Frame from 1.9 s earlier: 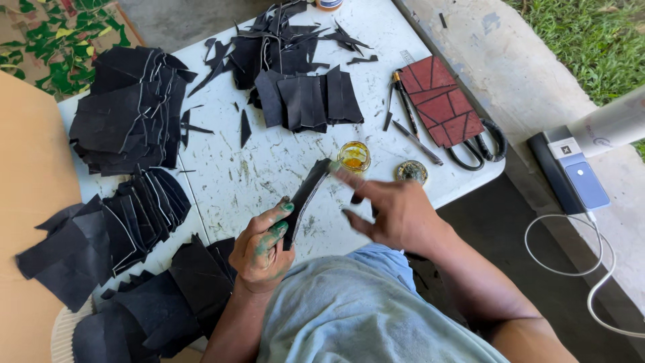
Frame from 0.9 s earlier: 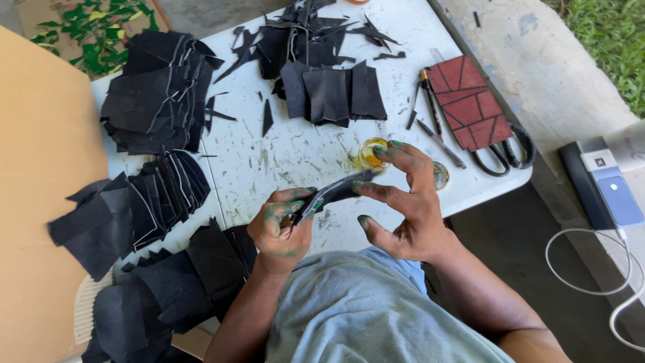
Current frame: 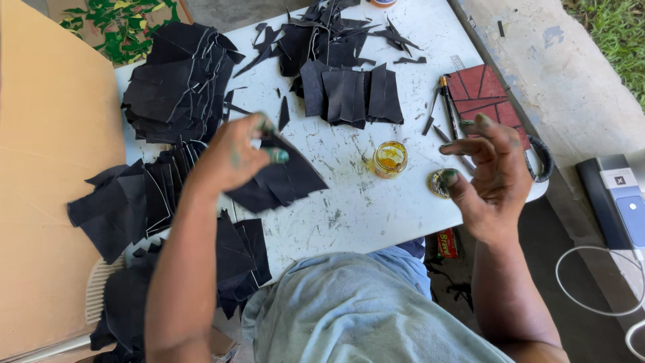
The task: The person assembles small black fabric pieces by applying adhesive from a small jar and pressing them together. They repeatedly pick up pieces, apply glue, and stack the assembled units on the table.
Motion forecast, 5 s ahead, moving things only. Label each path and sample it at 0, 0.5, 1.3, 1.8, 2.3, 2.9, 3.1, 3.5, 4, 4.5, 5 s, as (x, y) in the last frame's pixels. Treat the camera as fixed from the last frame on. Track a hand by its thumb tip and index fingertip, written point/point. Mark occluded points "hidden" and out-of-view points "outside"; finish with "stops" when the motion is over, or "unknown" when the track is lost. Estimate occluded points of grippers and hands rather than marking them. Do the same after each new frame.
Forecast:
bunch of black fabric pieces: (277, 176) (304, 106) (290, 90) stops
bunch of black fabric pieces: (230, 252) (230, 252) (230, 252) (230, 252) (217, 247) (222, 228) (305, 206) (340, 198) (363, 186) (355, 207) (309, 186)
left hand: (284, 159)/(276, 141) (314, 84)/(317, 66) (158, 196)/(161, 176) (230, 252)/(224, 229) (225, 254)/(221, 225) (201, 225)/(188, 204) (280, 208)/(268, 189) (313, 205)/(300, 192) (359, 206)/(347, 190) (339, 203)/(333, 182) (302, 191)/(293, 183)
right hand: (447, 174)/(477, 129) (446, 176)/(471, 137) (381, 190)/(389, 153) (364, 195)/(368, 156) (364, 192)/(368, 156) (342, 201)/(347, 146) (333, 193)/(342, 134) (358, 182)/(369, 132) (367, 225)/(391, 137) (373, 196)/(385, 135) (397, 181)/(387, 159)

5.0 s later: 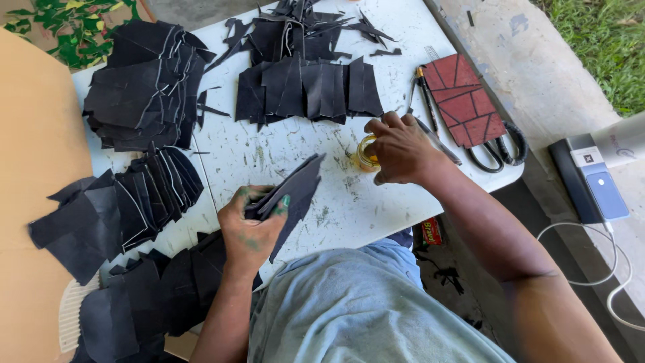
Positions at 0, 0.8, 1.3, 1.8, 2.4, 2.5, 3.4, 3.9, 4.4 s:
bunch of black fabric pieces: (289, 197) (327, 198) (329, 199) (323, 198) (312, 191) (305, 195) (321, 192) stops
left hand: (282, 199)/(272, 192) (315, 205)/(303, 212) (315, 210)/(305, 212) (309, 203)/(299, 211) (301, 202)/(288, 203) (300, 201)/(287, 202) (313, 196)/(299, 203) stops
right hand: (379, 183)/(368, 161) (384, 207)/(375, 162) (385, 205)/(371, 170) (365, 233)/(347, 193) (399, 174)/(374, 163) (400, 177)/(375, 158) (364, 239)/(336, 192) (355, 217)/(342, 174) (358, 251)/(328, 189)

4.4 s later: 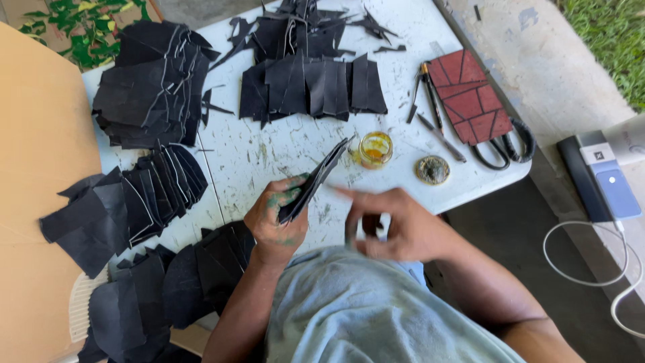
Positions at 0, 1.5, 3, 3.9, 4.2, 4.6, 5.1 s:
bunch of black fabric pieces: (314, 182) (333, 184) (324, 167) (313, 171) (312, 170) (314, 168) (283, 187)
left hand: (307, 187)/(292, 194) (303, 186)/(284, 189) (300, 190)/(292, 189) (287, 189)/(280, 190) (291, 190)/(283, 189) (293, 193)/(285, 196) (256, 188)/(251, 179)
right hand: (352, 243)/(319, 182) (360, 177)/(395, 116) (324, 240)/(309, 201) (385, 166)/(379, 150) (375, 165)/(370, 141) (335, 242)/(301, 215) (385, 170)/(391, 115)

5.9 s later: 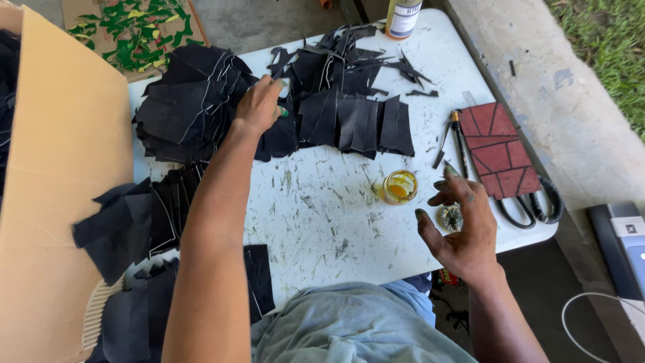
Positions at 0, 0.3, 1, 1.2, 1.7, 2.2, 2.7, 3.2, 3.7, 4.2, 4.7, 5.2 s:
bunch of black fabric pieces: (276, 131) (258, 132) stops
bunch of black fabric pieces: (192, 332) (192, 332) (192, 332) (178, 323) (151, 327) (369, 304) (387, 253) (409, 291) (399, 293) (376, 287) (359, 269) (351, 251)
left hand: (276, 108)/(280, 91) (238, 136)/(246, 115) (248, 317)/(232, 279) (249, 312)/(238, 281) (181, 282)/(173, 265) (300, 228)/(272, 189) (326, 232)/(305, 187) (348, 249)/(330, 215) (347, 258)/(328, 219) (332, 244)/(312, 214) (306, 222)/(283, 225) (314, 228)/(303, 220)
right hand: (422, 215)/(448, 171) (393, 218)/(409, 173) (312, 259)/(300, 203) (288, 275)/(269, 218) (294, 278)/(290, 195) (356, 245)/(357, 160) (381, 201)/(418, 148) (384, 209)/(401, 173) (382, 207)/(400, 181) (373, 220)/(385, 185) (375, 210)/(394, 172) (407, 210)/(412, 167)

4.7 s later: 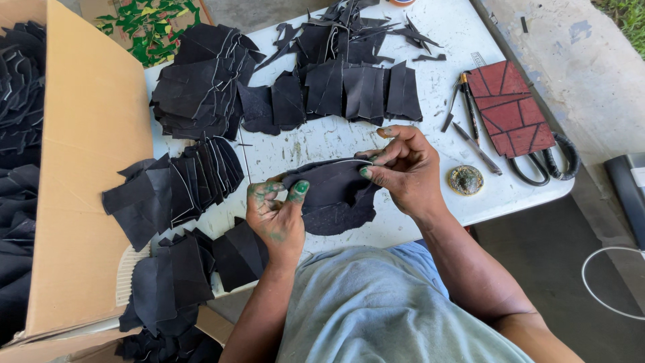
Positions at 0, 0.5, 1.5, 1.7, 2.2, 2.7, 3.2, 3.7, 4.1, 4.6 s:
bunch of black fabric pieces: (331, 195) (321, 183) (331, 174) (340, 182) (344, 184) (334, 187) (346, 190) (347, 182) (344, 181) (343, 178)
left hand: (303, 186)/(282, 190) (311, 191)/(299, 183) (324, 186)/(313, 184) (336, 193)/(319, 196) (339, 196)/(320, 197) (329, 194)/(315, 198) (339, 197)/(330, 193) (337, 193)/(321, 198) (338, 189)/(322, 195) (334, 188)/(323, 192)
right hand: (367, 171)/(382, 133) (398, 170)/(399, 126) (423, 187)/(402, 153) (417, 195)/(400, 152) (386, 207)/(365, 168) (418, 165)/(411, 153) (437, 176)/(422, 158) (407, 221)/(388, 148) (383, 229)/(361, 175) (379, 225)/(358, 168)

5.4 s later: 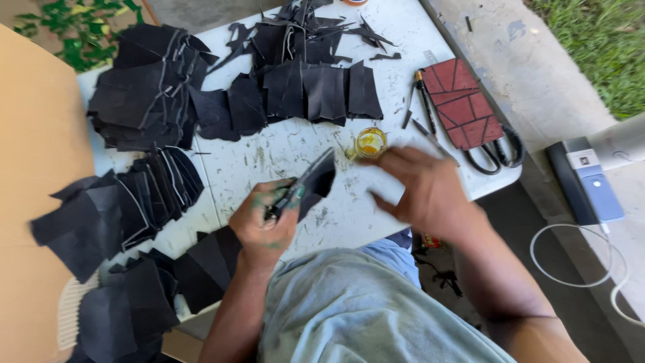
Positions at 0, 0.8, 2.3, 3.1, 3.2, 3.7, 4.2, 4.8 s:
bunch of black fabric pieces: (308, 186) (317, 183) (321, 181) (322, 184) (324, 183) (324, 189) (324, 190) (321, 184)
left hand: (297, 192)/(283, 193) (308, 191)/(290, 198) (314, 189)/(299, 195) (308, 199)/(292, 216) (311, 200)/(294, 217) (310, 199)/(291, 214) (312, 197)/(295, 206) (307, 197)/(294, 194)
right hand: (371, 196)/(358, 161) (410, 214)/(392, 158) (345, 223)/(322, 203) (371, 213)/(354, 156) (372, 200)/(358, 140) (372, 213)/(358, 168) (361, 247)/(333, 186) (333, 259)/(306, 218)

